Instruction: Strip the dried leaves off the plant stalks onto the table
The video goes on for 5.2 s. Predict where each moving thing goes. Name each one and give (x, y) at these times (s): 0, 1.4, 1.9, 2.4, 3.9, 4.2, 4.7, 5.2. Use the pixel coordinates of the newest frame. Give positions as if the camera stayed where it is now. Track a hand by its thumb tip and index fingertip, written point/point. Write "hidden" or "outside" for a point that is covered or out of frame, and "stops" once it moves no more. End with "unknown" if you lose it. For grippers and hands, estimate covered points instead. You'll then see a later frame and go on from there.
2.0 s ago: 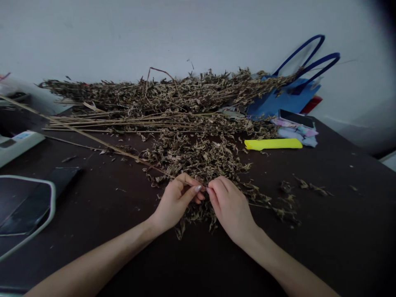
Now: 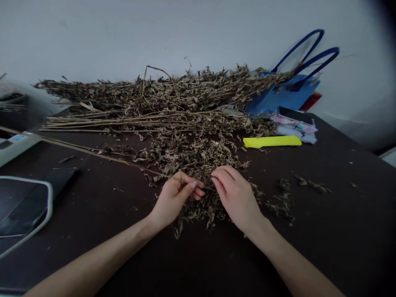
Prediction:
long dried plant stalk: (144, 168) (144, 169) (143, 162) stops
left hand: (199, 182)/(199, 185) (197, 183)/(199, 179) (195, 181)/(193, 186) (196, 181)/(196, 187) (198, 181)/(197, 185) (198, 182)/(196, 185) (192, 177)/(187, 179) (193, 178)/(191, 178)
right hand: (218, 179)/(210, 179) (212, 186)/(205, 186) (209, 189)/(203, 187) (210, 189)/(203, 187) (213, 184)/(207, 183) (220, 177)/(213, 175) (214, 186)/(210, 181) (212, 188)/(208, 191)

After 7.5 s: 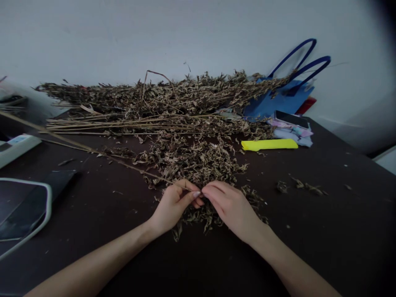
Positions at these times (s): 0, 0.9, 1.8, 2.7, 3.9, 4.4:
long dried plant stalk: (141, 171) (142, 170) (142, 168) (142, 164) (143, 158) (144, 168)
left hand: (201, 192)/(201, 196) (202, 190)/(204, 195) (196, 184)/(193, 187) (191, 178)/(189, 175) (193, 185)/(189, 192) (199, 188)/(198, 194)
right hand: (210, 194)/(202, 198) (211, 190)/(206, 194) (225, 179)/(215, 170) (218, 190)/(216, 193) (219, 190)/(217, 195) (213, 194)/(208, 197)

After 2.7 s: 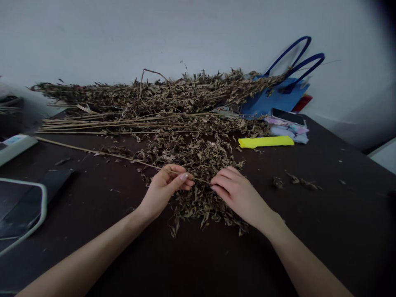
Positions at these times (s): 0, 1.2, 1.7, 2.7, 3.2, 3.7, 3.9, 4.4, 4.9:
left hand: (187, 175)/(185, 172) (190, 181)/(185, 188) (195, 184)/(194, 190) (199, 191)/(197, 195) (198, 190)/(198, 195) (198, 189)/(194, 194) (196, 187)/(193, 191) (192, 182)/(190, 187) (196, 187)/(193, 189)
right hand: (214, 186)/(212, 189) (215, 186)/(214, 191) (209, 190)/(205, 193) (208, 194)/(203, 196) (206, 195)/(204, 200) (220, 177)/(215, 179) (222, 178)/(217, 181) (213, 195)/(204, 192) (207, 197)/(199, 191)

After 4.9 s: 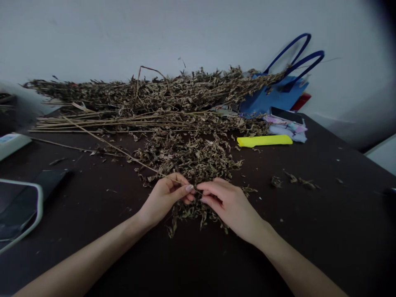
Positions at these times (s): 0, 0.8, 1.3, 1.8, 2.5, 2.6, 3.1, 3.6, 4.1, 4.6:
long dried plant stalk: (132, 158) (128, 164) (129, 160) (129, 159) (130, 162) (129, 163) stops
left hand: (194, 187)/(191, 189) (197, 192)/(195, 196) (197, 191)/(194, 192) (196, 190)/(192, 191) (198, 190)/(196, 193) (198, 190)/(197, 194) (193, 185)/(192, 189) (191, 182)/(185, 186) (194, 187)/(193, 189) (195, 189)/(193, 190)
right hand: (204, 197)/(196, 191) (203, 194)/(196, 191) (206, 190)/(194, 187) (201, 192)/(193, 192) (206, 189)/(201, 192) (206, 189)/(201, 192) (211, 184)/(201, 184) (224, 178)/(217, 178) (207, 189)/(197, 184) (205, 193)/(200, 196)

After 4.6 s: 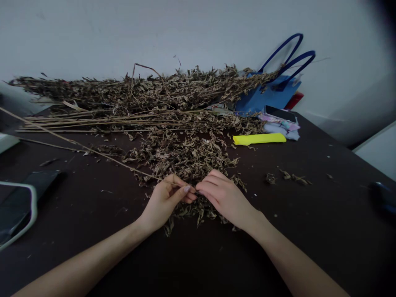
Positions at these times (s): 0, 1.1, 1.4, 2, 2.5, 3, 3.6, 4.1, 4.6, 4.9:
left hand: (192, 187)/(190, 189) (189, 183)/(187, 187) (188, 181)/(184, 185) (187, 180)/(184, 184) (187, 181)/(185, 185) (187, 181)/(184, 186) (187, 181)/(182, 185) (185, 179)/(182, 183) (186, 179)/(183, 183) (187, 180)/(186, 185)
right hand: (201, 191)/(197, 194) (209, 185)/(202, 185) (209, 189)/(199, 190) (205, 190)/(201, 196) (207, 187)/(200, 191) (209, 190)/(200, 193) (212, 182)/(206, 186) (218, 178)/(210, 176) (211, 188)/(208, 190) (212, 191)/(208, 195)

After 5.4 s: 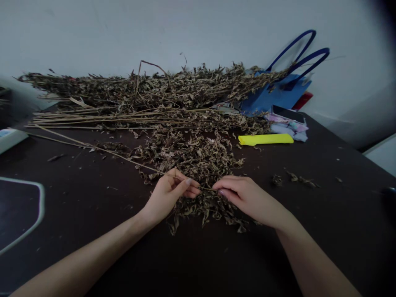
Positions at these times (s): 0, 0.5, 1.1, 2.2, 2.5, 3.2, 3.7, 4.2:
left hand: (193, 180)/(192, 184) (194, 180)/(191, 185) (193, 179)/(190, 183) (200, 191)/(199, 193) (200, 191)/(199, 192) (199, 187)/(196, 189) (198, 185)/(193, 187) (196, 183)/(193, 186)
right hand: (223, 190)/(212, 193) (222, 191)/(214, 196) (221, 190)/(213, 194) (212, 195)/(206, 199) (212, 194)/(206, 199) (220, 183)/(211, 183) (219, 184)/(215, 187) (214, 194)/(213, 196)

